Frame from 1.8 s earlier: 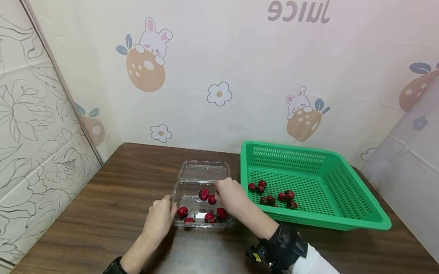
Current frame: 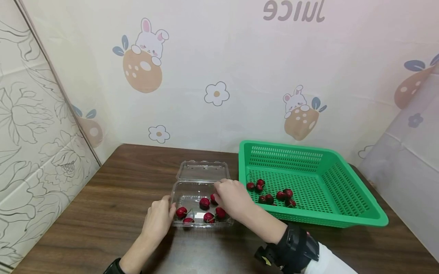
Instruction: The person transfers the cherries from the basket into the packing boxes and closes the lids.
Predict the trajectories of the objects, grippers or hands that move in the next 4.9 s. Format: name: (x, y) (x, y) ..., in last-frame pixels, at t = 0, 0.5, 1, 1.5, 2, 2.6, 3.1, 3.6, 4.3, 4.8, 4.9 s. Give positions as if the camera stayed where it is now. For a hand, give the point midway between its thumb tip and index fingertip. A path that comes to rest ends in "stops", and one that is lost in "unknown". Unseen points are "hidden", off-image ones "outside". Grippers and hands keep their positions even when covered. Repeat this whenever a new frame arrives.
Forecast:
right hand: (223, 197) (240, 190) (270, 189) (282, 193) (290, 204) (290, 207) (291, 207) (294, 203) (292, 205) (292, 198) (292, 197)

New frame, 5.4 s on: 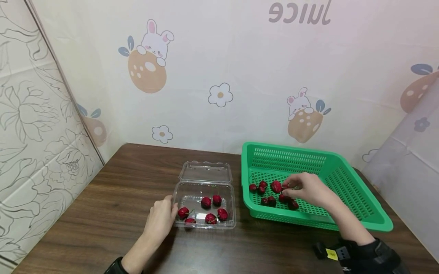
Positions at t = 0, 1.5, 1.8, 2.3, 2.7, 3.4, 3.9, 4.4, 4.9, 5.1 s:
pair of red cherries: (281, 186) (228, 179) (217, 185) (204, 192) (202, 198) (199, 205) (199, 210) (200, 212) stops
right hand: (290, 191) (238, 186) (226, 191) (213, 198) (210, 203) (208, 210) (210, 214) (211, 215) (212, 212) (211, 210)

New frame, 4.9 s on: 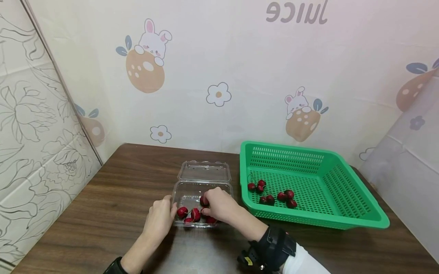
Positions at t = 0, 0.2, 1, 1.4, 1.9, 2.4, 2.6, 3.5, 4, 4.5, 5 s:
right hand: (211, 211) (210, 209) (226, 203) (246, 196) (263, 182) (266, 175) (267, 174) (261, 170) (258, 174) (256, 179) (258, 182)

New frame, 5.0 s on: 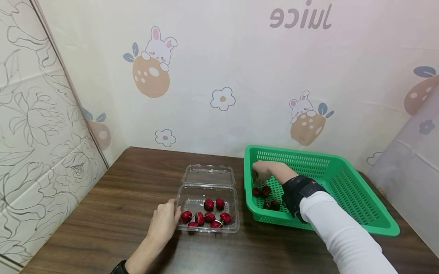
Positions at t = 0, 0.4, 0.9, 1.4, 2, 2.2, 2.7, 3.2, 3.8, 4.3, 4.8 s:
pair of red cherries: (261, 190) (262, 189) (263, 185) (264, 178) (261, 174) (258, 173) (244, 178) (225, 186) (206, 199) (199, 203) (198, 204)
right hand: (263, 186) (266, 184) (268, 179) (269, 172) (268, 168) (265, 168) (252, 173) (233, 180) (214, 195) (206, 199) (204, 200)

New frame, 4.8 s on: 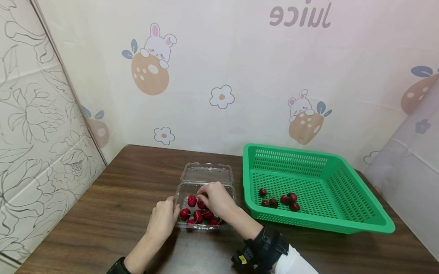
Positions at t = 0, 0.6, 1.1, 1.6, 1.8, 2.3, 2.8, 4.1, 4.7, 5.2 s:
right hand: (203, 198) (202, 202) (200, 203) (205, 200) (210, 197) (232, 193) (252, 191) (296, 201) (301, 205) (302, 207)

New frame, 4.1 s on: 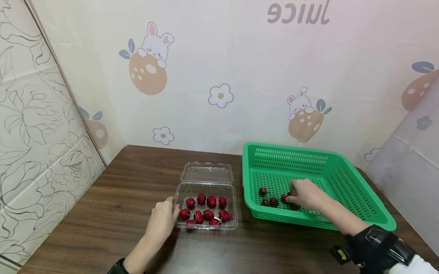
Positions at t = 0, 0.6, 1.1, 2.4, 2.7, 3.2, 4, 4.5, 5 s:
pair of dark red cherries: (294, 204) (294, 204) (293, 199) (292, 195) (294, 194) (297, 190) (291, 178) (278, 178) (257, 183)
right hand: (297, 200) (302, 204) (302, 206) (303, 202) (306, 197) (308, 193) (304, 184) (293, 185) (272, 189)

